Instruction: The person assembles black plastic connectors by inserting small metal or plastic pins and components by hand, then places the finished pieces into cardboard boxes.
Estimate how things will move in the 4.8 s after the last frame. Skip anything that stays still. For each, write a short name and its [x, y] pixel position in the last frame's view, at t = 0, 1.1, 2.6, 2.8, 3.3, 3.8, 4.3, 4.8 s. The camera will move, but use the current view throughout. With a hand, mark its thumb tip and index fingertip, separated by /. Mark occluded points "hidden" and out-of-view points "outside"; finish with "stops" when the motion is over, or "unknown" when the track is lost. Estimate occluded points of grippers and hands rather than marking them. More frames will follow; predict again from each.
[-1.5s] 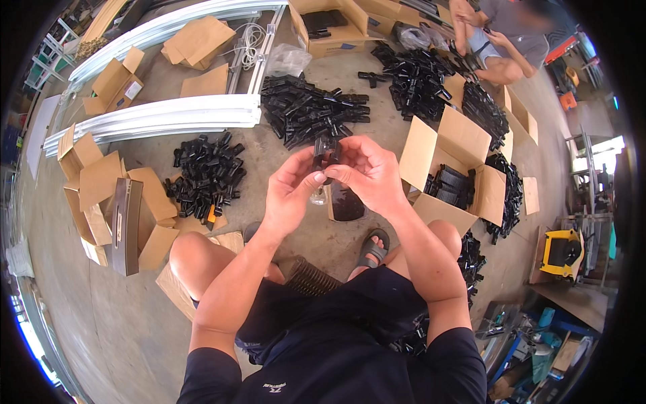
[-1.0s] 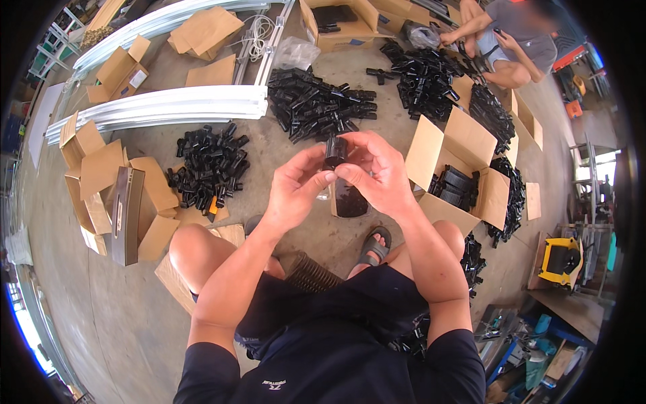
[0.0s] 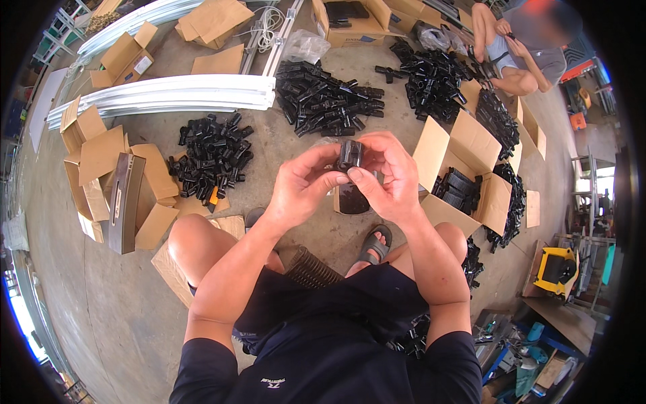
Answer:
black pipe joint connector: [350, 155] [358, 154] [341, 145] [339, 145] [336, 154] [335, 145] [298, 115] [292, 118]
left hand: [344, 176]/[345, 148] [349, 179]/[352, 151] [327, 162]/[328, 122] [327, 162]/[328, 121] [325, 169]/[334, 128] [325, 159]/[325, 122] [291, 132]/[290, 114] [285, 134]/[285, 119]
right hand: [351, 169]/[357, 144] [356, 164]/[359, 139] [357, 157]/[355, 159] [371, 126]/[366, 122] [348, 158]/[346, 151] [360, 140]/[355, 129] [326, 174]/[328, 174] [313, 176]/[314, 174]

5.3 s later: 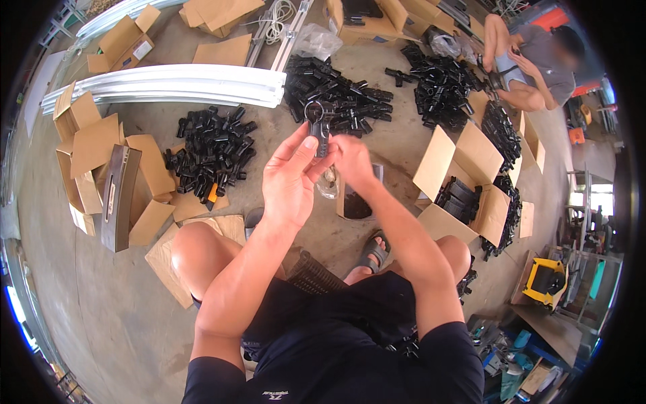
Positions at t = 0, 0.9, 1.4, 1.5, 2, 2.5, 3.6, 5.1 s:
black pipe joint connector: [318, 127] [357, 144] [362, 145] [363, 147] [361, 147] [362, 147] [356, 147] hidden
left hand: [309, 142]/[312, 125] [346, 157]/[349, 140] [351, 159]/[352, 139] [352, 161]/[354, 142] [351, 162]/[353, 142] [352, 164]/[353, 144] [345, 160]/[348, 143] [298, 145]/[296, 135]
right hand: [330, 146]/[331, 143] [375, 155]/[375, 146] [373, 152]/[377, 152] [372, 152]/[377, 155] [363, 159]/[375, 155] [367, 155]/[377, 152] [365, 159]/[375, 154] [508, 133]/[498, 143]

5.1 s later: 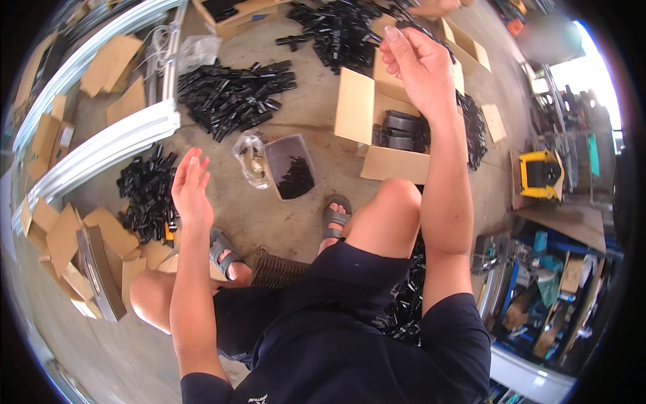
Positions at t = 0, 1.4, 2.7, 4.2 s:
black pipe joint connector: hidden [367, 119] [243, 160] [227, 146]
left hand: [193, 159]/[194, 149] [281, 156]/[290, 144] [230, 150]/[239, 149] [219, 157]/[221, 133]
right hand: [384, 30]/[385, 50] [378, 107]/[376, 102] [254, 119]/[255, 126] [236, 164]/[233, 117]

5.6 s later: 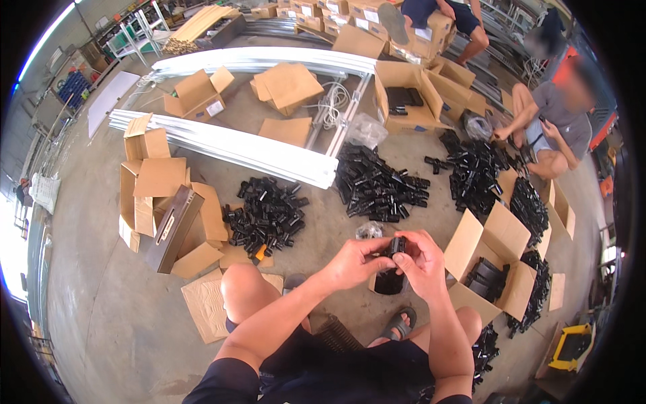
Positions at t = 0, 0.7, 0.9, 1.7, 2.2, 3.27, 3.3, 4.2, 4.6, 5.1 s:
black pipe joint connector: [396, 248] [392, 243] [397, 245] [397, 247] [402, 243] [390, 242] [390, 241] [383, 245] [385, 235] [356, 202]
left hand: [389, 264]/[395, 241] [383, 258]/[388, 238] [388, 261]/[393, 241] [388, 264]/[394, 243] [389, 261]/[392, 233] [372, 254]/[376, 229] [373, 253]/[378, 228] [373, 255]/[383, 229] [372, 247]/[377, 226] [347, 220]/[347, 202]
right hand: [396, 255]/[398, 236] [393, 253]/[399, 235] [395, 256]/[403, 234] [395, 255]/[402, 235] [404, 242]/[407, 227] [385, 264]/[385, 264] [386, 261]/[386, 261] [389, 246]/[392, 241] [408, 233]/[410, 225] [363, 252]/[365, 251]

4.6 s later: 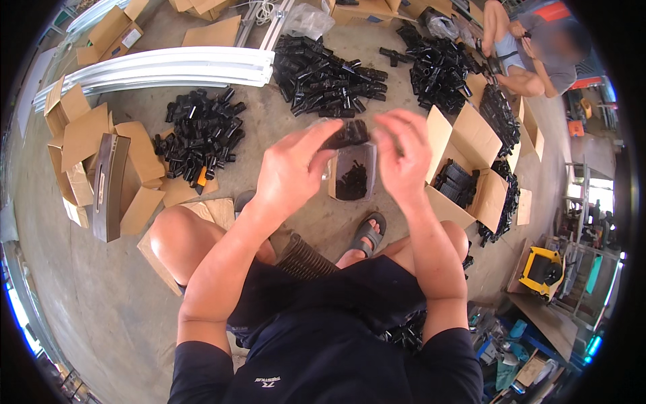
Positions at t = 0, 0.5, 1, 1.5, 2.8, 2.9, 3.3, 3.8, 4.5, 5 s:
black pipe joint connector: [346, 134] [302, 92] [300, 96] [317, 101] [346, 109] [348, 110] stops
small metal nut: hidden hidden hidden [335, 101] [361, 118] [362, 119] [366, 126] stops
left hand: [330, 151]/[335, 123] [292, 118]/[289, 94] [292, 116]/[292, 99] [307, 120]/[311, 101] [334, 128]/[336, 107] stops
right hand: [377, 131]/[380, 121] [318, 154]/[319, 153] [297, 151]/[305, 138] [340, 110]/[339, 95] [369, 121]/[369, 112] [369, 121]/[371, 113] [371, 127]/[374, 118] [364, 129]/[369, 118] [367, 126]/[370, 115] [369, 127]/[370, 119]

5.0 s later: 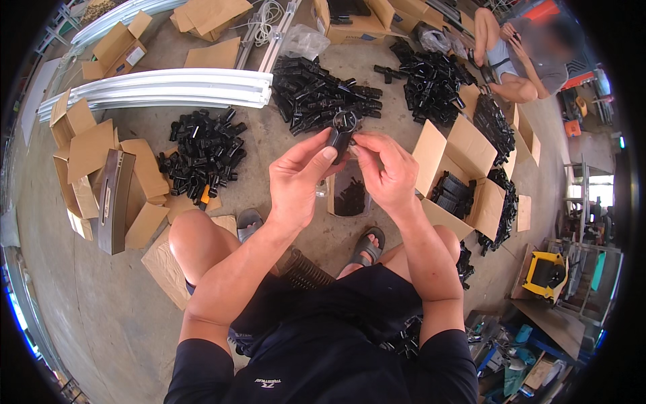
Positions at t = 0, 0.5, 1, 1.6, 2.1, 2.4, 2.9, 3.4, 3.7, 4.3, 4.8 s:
black pipe joint connector: [341, 134] [344, 137] [345, 137] [345, 135] [345, 137] [340, 135] [339, 134] [343, 135] [356, 137] hidden hidden
left hand: [329, 152]/[330, 132] [333, 155]/[333, 133] [333, 155]/[334, 134] [332, 152]/[335, 133] [332, 153]/[334, 133] [329, 150]/[331, 132] [327, 151]/[328, 132] [332, 151]/[334, 131] [342, 153]/[344, 136] [261, 139]/[258, 131] [317, 153]/[322, 150]
right hand: [360, 146]/[360, 138] [356, 148]/[361, 143] [351, 150]/[361, 147] [353, 145]/[364, 146] [346, 149]/[361, 145] [354, 144]/[364, 143] [355, 147]/[360, 143] [348, 142]/[363, 150] [361, 140]/[367, 145] [396, 132]/[404, 136] [453, 175]/[457, 179]

